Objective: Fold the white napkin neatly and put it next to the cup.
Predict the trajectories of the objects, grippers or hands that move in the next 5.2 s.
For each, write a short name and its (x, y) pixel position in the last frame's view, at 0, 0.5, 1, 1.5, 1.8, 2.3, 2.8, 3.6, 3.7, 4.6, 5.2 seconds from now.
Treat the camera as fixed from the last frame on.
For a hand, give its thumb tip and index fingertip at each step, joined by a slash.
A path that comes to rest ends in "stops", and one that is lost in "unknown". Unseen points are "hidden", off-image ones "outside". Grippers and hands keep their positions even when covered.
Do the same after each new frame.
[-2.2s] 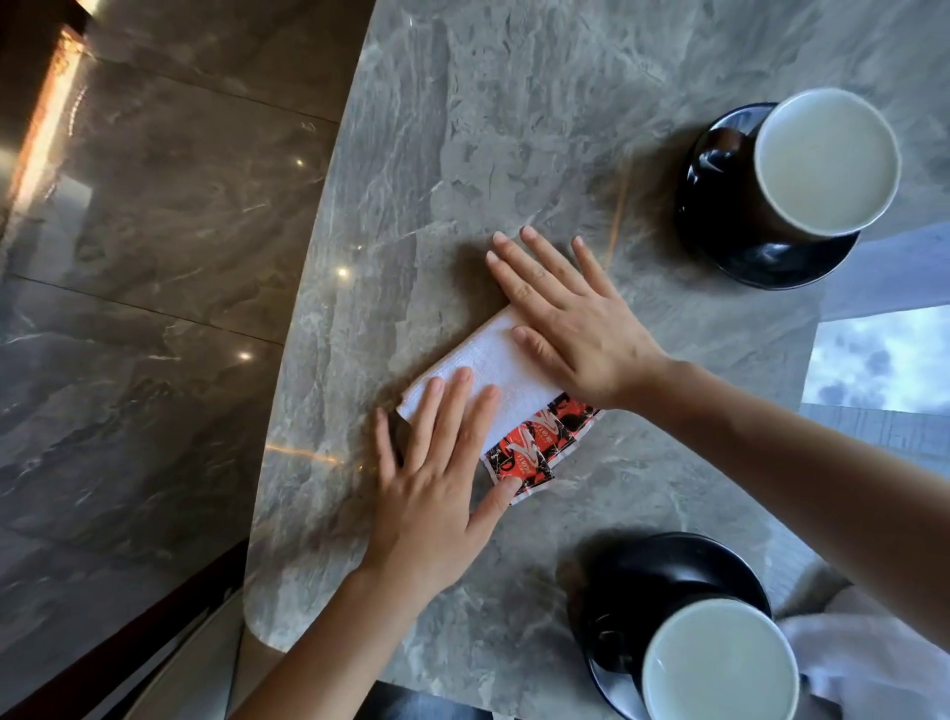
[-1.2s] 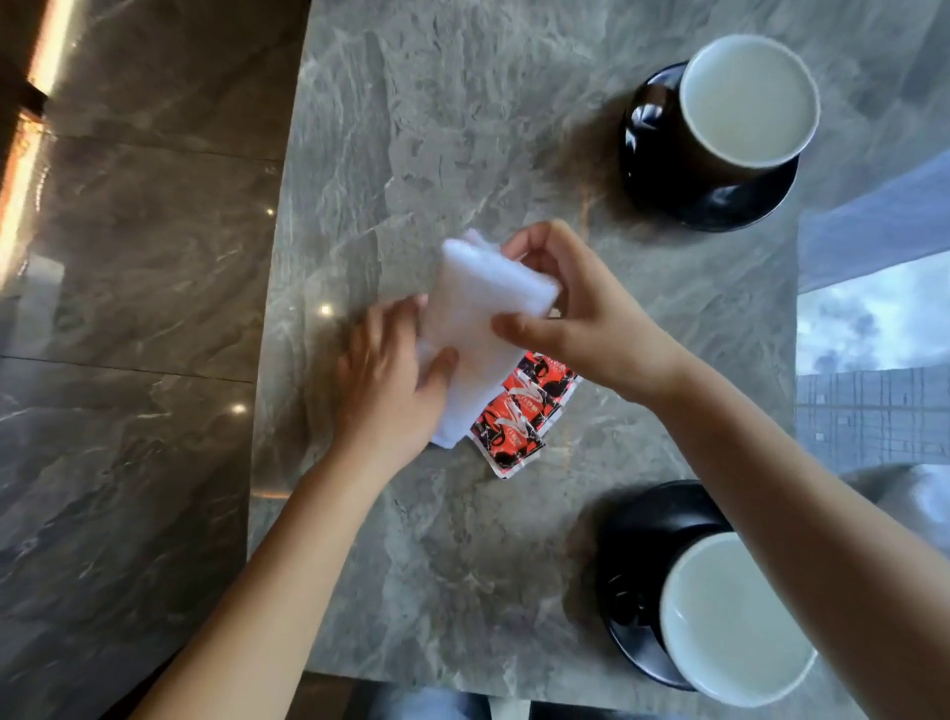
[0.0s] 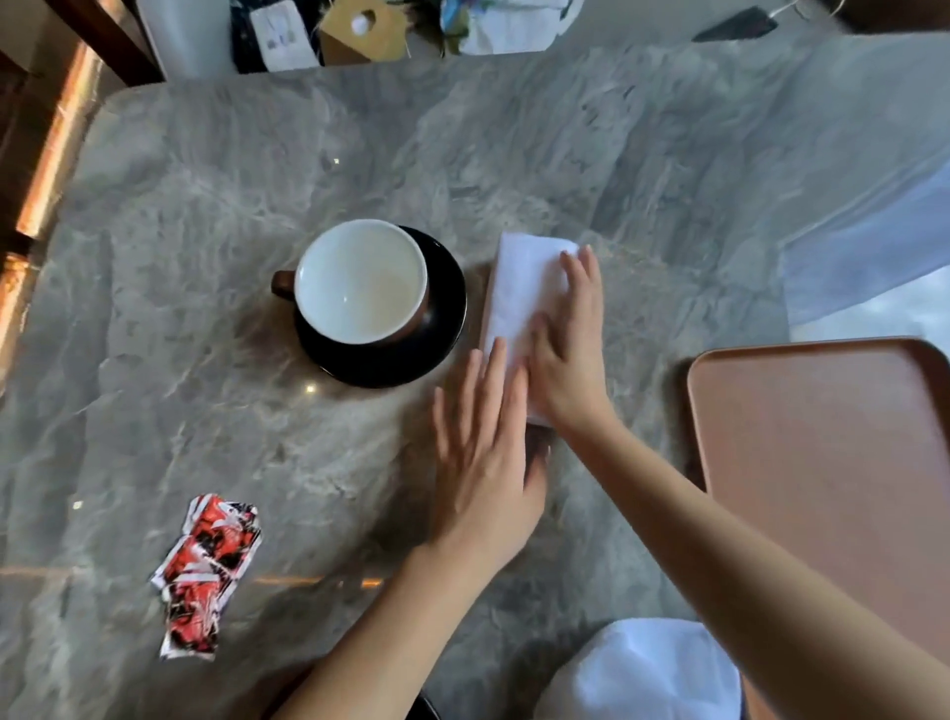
white napkin: (524, 319) (485, 309) (499, 315) stops
white napkin: (646, 675) (646, 675) (646, 675) outside outside (527, 675) outside (118, 684) (124, 671) (225, 590) (219, 589)
left hand: (539, 451)/(515, 366) (526, 472)/(487, 379) (583, 562)/(553, 451) outside/(575, 673) outside/(552, 686) (229, 665)/outside unknown
right hand: (551, 326)/(572, 267) (510, 306)/(515, 242) (532, 351)/(542, 312) (638, 680)/(621, 625) outside/(661, 697) (745, 648)/outside unknown

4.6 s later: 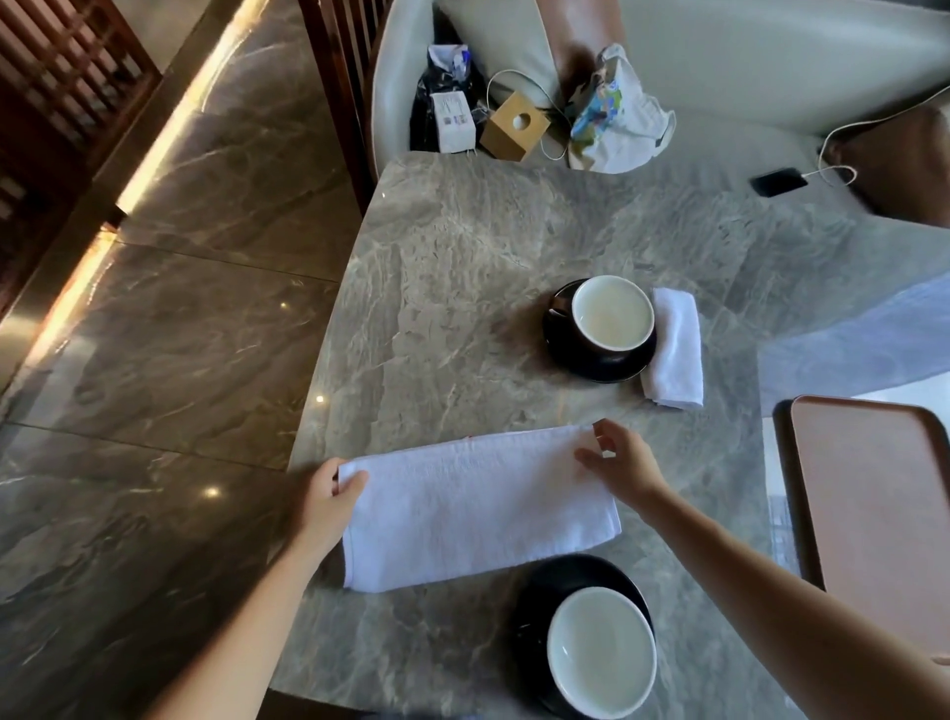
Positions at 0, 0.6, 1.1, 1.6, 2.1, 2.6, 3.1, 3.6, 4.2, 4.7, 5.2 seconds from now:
white napkin: (478, 505) (475, 502) (471, 503) (478, 504) (474, 503) (479, 474) (452, 447) (438, 465) (438, 458) (433, 455) (429, 450)
left hand: (367, 471)/(360, 482) (462, 515)/(453, 462) (416, 530)/(400, 473) (381, 588)/(382, 560) (366, 588)/(394, 569) (344, 501)/(391, 460) (411, 412)/(406, 367) (409, 612)/(413, 569) (401, 565)/(398, 570) (384, 539)/(397, 541) (406, 555)/(406, 534)
right hand: (579, 453)/(583, 449) (478, 536)/(455, 470) (560, 518)/(557, 443) (610, 521)/(607, 493) (612, 525)/(607, 518) (598, 534)/(599, 533) (468, 578)/(445, 551) (493, 576)/(475, 553) (494, 554)/(469, 528) (489, 537)/(482, 528) (481, 503)/(478, 495)

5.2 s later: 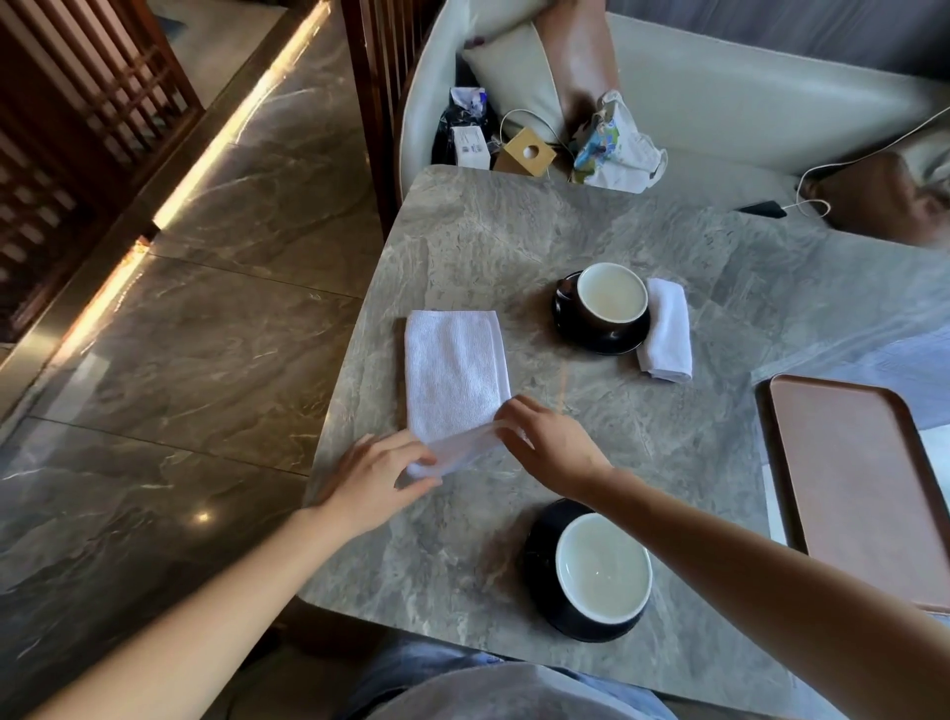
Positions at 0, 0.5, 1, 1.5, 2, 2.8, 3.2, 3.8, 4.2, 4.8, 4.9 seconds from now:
white napkin: (456, 389) (464, 459) (466, 489) (464, 479) (465, 476) (464, 480) (459, 482) (462, 477) (461, 476) (459, 464) (457, 462)
left hand: (434, 477)/(433, 461) (435, 480)/(426, 481) (430, 491)/(435, 486) (421, 429)/(424, 436) (421, 420)/(410, 437) (451, 509)/(434, 444) (445, 526)/(441, 435) (446, 535)/(446, 457) (421, 551)/(435, 519) (405, 506)/(431, 490) (412, 501)/(430, 489)
right hand: (500, 429)/(497, 425) (508, 452)/(508, 464) (504, 473)/(500, 490) (503, 420)/(502, 424) (499, 421)/(501, 419) (474, 521)/(456, 426) (497, 533)/(466, 424) (475, 484)/(469, 446) (500, 541)/(494, 512) (499, 517)/(483, 484) (505, 509)/(485, 482)

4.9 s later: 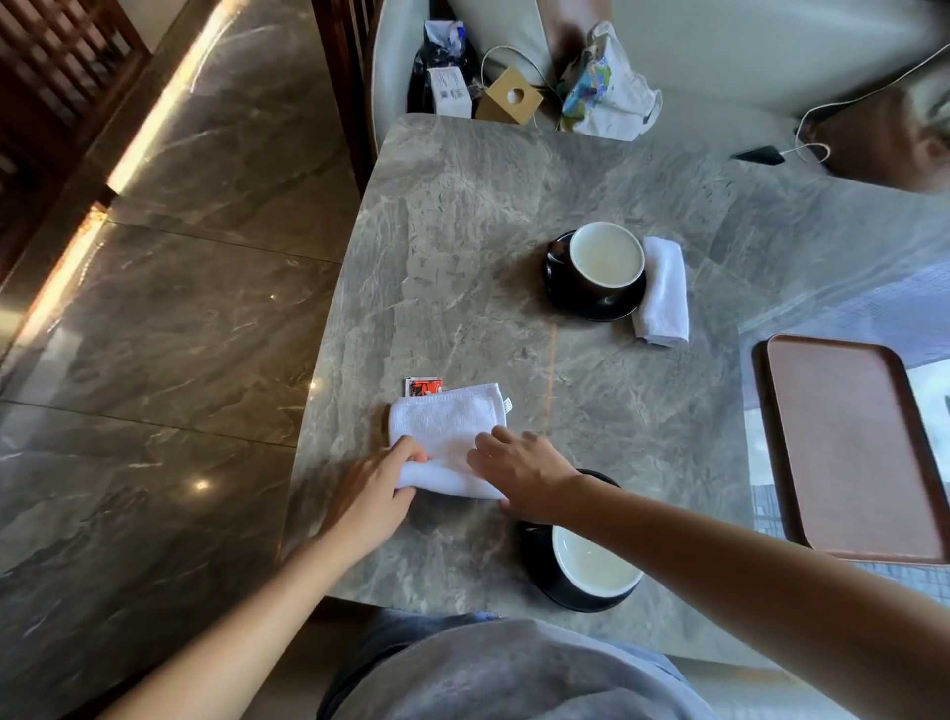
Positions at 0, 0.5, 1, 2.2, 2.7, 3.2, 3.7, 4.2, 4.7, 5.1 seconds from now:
white napkin: (448, 441) (457, 448) (448, 448) (450, 453) (459, 442) (462, 451) (468, 442) (707, 457) (716, 552) (693, 555)
left hand: (403, 484)/(421, 472) (418, 464)/(425, 460) (410, 468)/(402, 475) (460, 525)/(425, 449) (450, 473)/(434, 427) (448, 461)/(430, 434) (444, 455)/(424, 403) (685, 492)/(687, 477) (710, 589)/(698, 579) (697, 609)/(677, 607)
right hand: (500, 487)/(478, 459) (506, 416)/(503, 395) (489, 400)/(482, 380) (457, 394)/(449, 359) (473, 383)/(480, 344) (498, 416)/(526, 431) (490, 412)/(492, 402) (719, 407)/(715, 403) (718, 510)/(718, 489) (694, 512)/(695, 490)

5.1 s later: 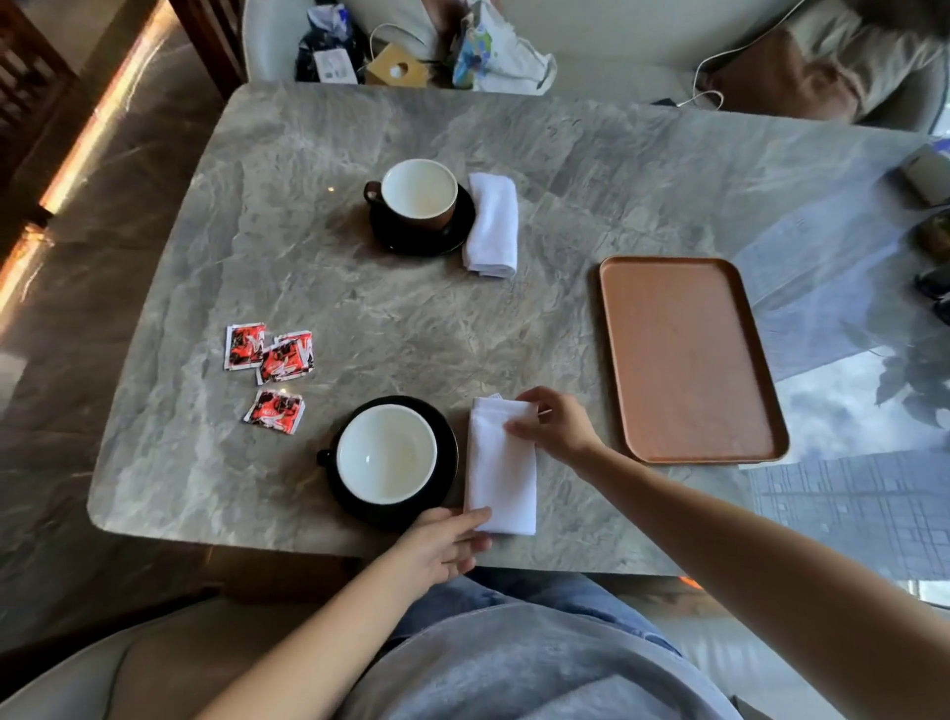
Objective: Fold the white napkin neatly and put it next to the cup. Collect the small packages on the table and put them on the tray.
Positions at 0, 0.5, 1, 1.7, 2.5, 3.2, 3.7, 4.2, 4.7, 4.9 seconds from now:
red and black packet: (275, 411) (275, 411) (275, 411) (272, 415) (180, 377) (160, 403) (196, 412) (183, 411) (198, 408) (191, 409)
red and black packet: (285, 359) (285, 359) (285, 359) (280, 361) (279, 376) (240, 386) (205, 407) (195, 410) (211, 405) (203, 408)
red and black packet: (297, 347) (297, 347) (297, 347) (297, 347) (297, 347) (297, 347) (297, 347) (291, 367) (213, 394) (210, 403)
left hand: (496, 514)/(484, 517) (470, 516)/(465, 526) (277, 496)/(272, 494) (273, 414)/(256, 409) (188, 380)/(183, 373) (157, 381)/(181, 377) (210, 407)/(224, 388) (198, 410)/(212, 384) (197, 389)/(228, 385) (192, 385)/(215, 386)
right hand: (507, 427)/(515, 408) (493, 431)/(500, 415) (413, 380)/(406, 371) (282, 370)/(282, 334) (284, 377)/(297, 353) (259, 371)/(243, 367) (204, 372)/(204, 361) (297, 368)/(296, 342) (219, 388)/(220, 370) (220, 393)/(220, 372)

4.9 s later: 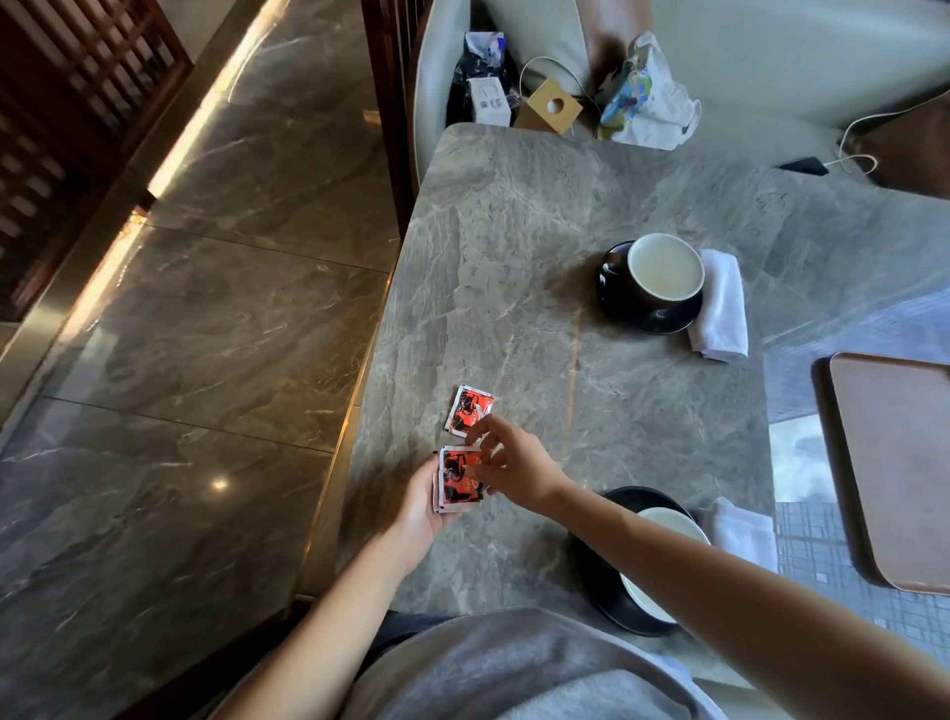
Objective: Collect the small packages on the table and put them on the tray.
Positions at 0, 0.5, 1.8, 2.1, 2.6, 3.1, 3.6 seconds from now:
red and black packet: (456, 487) (454, 491) (599, 507) (702, 483) (863, 505) (912, 432) (886, 383)
red and black packet: (457, 482) (456, 488) (616, 513) (732, 493) (909, 515) outside (925, 380)
red and black packet: (462, 477) (456, 487) (596, 502) (695, 480) (854, 503) (903, 432) (877, 384)
red and black packet: (469, 411) (470, 413) (583, 492) (672, 471) (821, 494) (870, 430) (845, 385)
left hand: (443, 455)/(472, 461) (452, 475)/(469, 466) (578, 472)/(605, 474) (700, 484)/(708, 477) (834, 492)/(845, 484) (898, 402)/(881, 419) (880, 353)/(879, 372)
right hand: (473, 468)/(472, 445) (472, 410)/(482, 395) (614, 462)/(604, 443) (713, 468)/(699, 451) (904, 479)/(869, 483) (949, 414)/(909, 408) (916, 367)/(883, 363)

